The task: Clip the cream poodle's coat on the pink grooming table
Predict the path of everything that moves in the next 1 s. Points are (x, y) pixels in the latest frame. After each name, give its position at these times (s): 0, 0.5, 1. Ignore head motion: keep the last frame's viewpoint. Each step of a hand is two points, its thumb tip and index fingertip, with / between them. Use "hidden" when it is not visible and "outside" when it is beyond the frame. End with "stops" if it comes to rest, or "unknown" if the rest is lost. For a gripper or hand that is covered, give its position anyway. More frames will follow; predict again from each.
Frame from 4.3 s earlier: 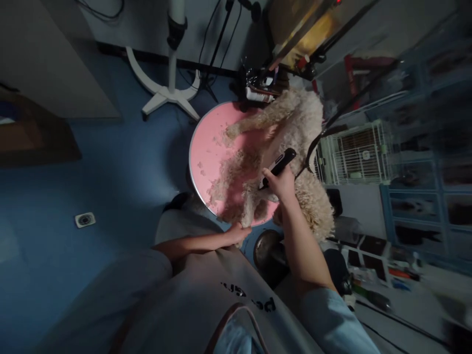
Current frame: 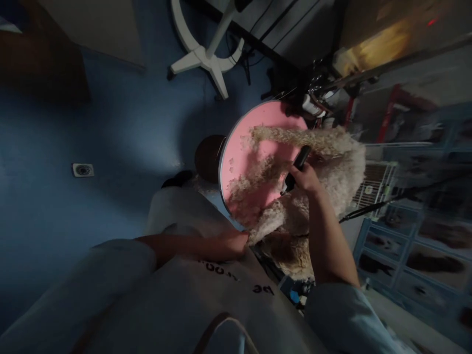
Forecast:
black electric hair clipper: (296, 169) (278, 185) (263, 191)
right hand: (283, 166)/(288, 170) (267, 189)/(274, 187) (256, 192)/(261, 191)

